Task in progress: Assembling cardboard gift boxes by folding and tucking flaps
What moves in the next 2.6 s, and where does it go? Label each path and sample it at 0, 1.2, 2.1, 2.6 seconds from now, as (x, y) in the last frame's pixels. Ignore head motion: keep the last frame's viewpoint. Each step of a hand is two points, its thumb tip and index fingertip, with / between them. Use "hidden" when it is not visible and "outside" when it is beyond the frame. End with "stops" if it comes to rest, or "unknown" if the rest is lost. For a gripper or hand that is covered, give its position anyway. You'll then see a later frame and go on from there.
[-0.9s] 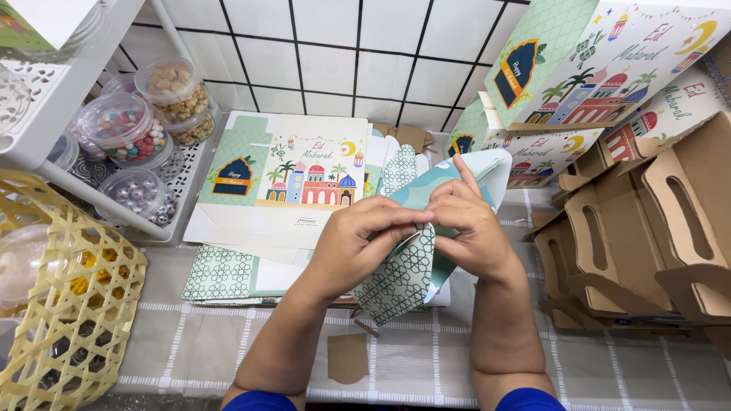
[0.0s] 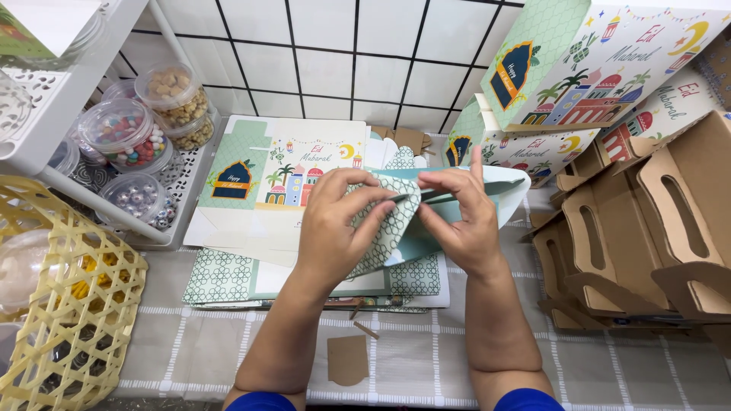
teal patterned cardboard gift box with handle: (413, 217) (360, 194) (355, 190) (368, 183)
left hand: (390, 200)/(391, 194) (362, 176)/(380, 157) (382, 183)/(379, 147) (388, 182)/(382, 143)
right hand: (415, 201)/(422, 179) (429, 213)/(431, 172) (429, 212)/(426, 184) (427, 193)/(422, 182)

